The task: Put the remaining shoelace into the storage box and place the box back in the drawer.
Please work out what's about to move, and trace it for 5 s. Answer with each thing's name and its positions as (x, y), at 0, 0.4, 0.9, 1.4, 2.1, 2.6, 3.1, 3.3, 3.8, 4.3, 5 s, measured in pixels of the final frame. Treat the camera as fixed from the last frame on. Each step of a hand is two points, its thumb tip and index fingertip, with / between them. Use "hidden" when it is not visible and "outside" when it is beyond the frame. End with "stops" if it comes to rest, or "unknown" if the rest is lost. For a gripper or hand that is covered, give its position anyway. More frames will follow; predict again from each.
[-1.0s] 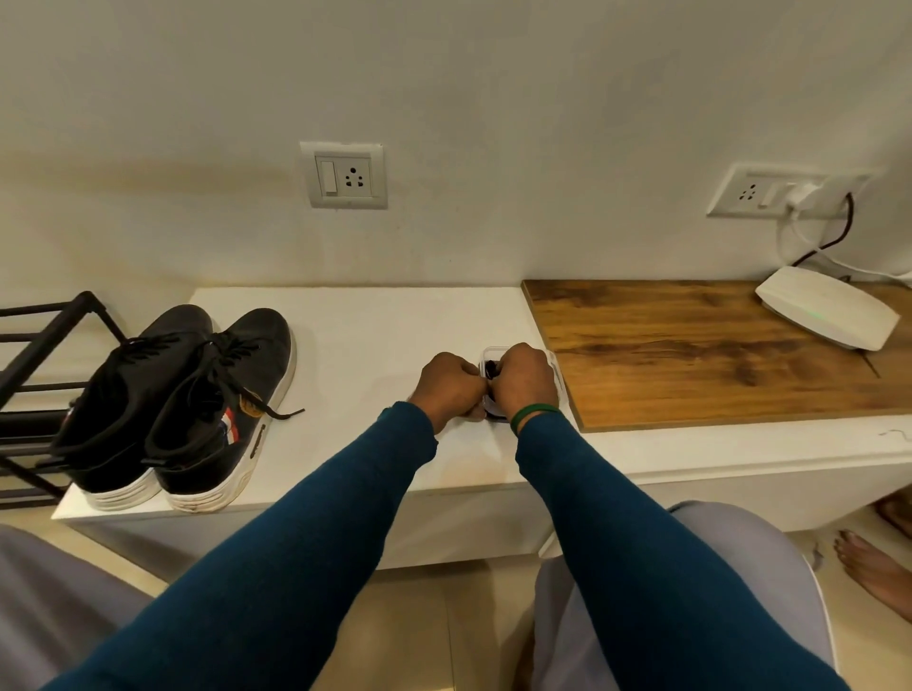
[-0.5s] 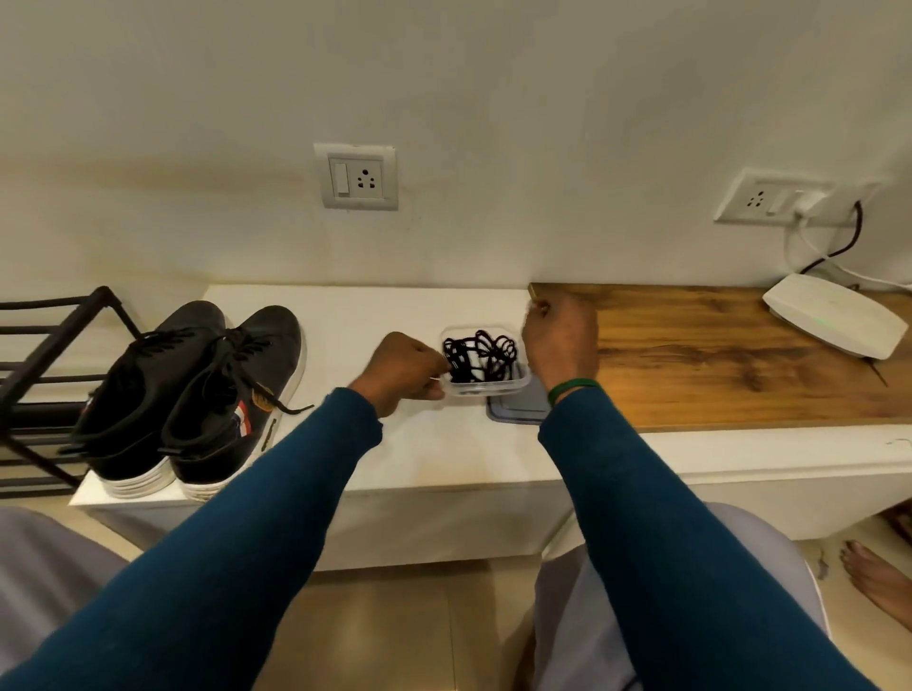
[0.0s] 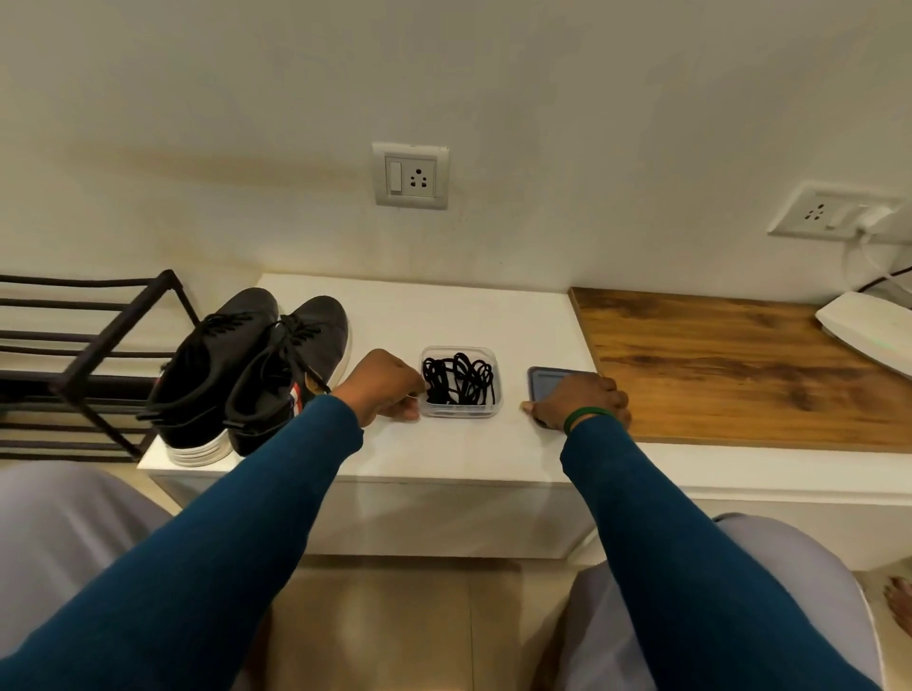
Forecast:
clear plastic storage box: (460, 383) (464, 386) (467, 385) (468, 385) (471, 399) (471, 399) (471, 399) (471, 399) (471, 399) (465, 382) (484, 546)
grey square box lid: (561, 393) (540, 380) (470, 379) (469, 377) (470, 387) (470, 387) (470, 387) (470, 387) (470, 387) (464, 373) (483, 539)
white drawer: (392, 516) (392, 516) (392, 516) (392, 516) (392, 516) (403, 538) (415, 560) (395, 578) (395, 632) (384, 662) (384, 662)
left hand: (421, 391)/(415, 396) (430, 393)/(424, 399) (428, 396)/(432, 384) (438, 375)/(440, 392) (417, 434)/(406, 415) (417, 430)/(407, 404) (417, 444)/(401, 427) (411, 524)/(378, 543) (404, 645)/(386, 654) (404, 480)/(411, 435) (403, 479)/(409, 435)
right hand: (516, 410)/(594, 389) (526, 388)/(557, 368) (449, 385)/(454, 372) (449, 382)/(459, 357) (457, 472)/(454, 521) unknown

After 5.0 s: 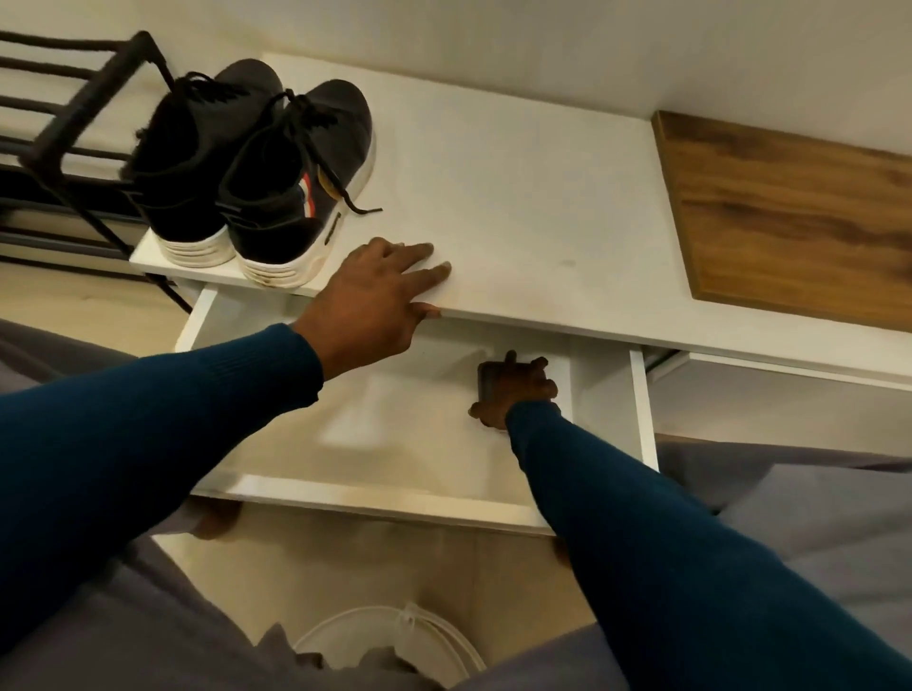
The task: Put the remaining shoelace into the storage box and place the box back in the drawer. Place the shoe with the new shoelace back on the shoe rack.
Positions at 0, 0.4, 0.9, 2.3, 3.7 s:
white drawer: (406, 482) (406, 482) (395, 464) (364, 332) hidden
black sneaker with white sole: (197, 160) (197, 160) (197, 160) (202, 97) outside
black sneaker with striped side tag: (296, 182) (296, 182) (296, 182) (287, 98) outside
left hand: (431, 308)/(442, 261) (430, 310)/(440, 260) (388, 408)/(413, 287) (222, 148)/(209, 158) outside
right hand: (471, 426)/(499, 384) (417, 417)/(462, 391) (410, 479)/(422, 350) (237, 145)/(281, 142) outside

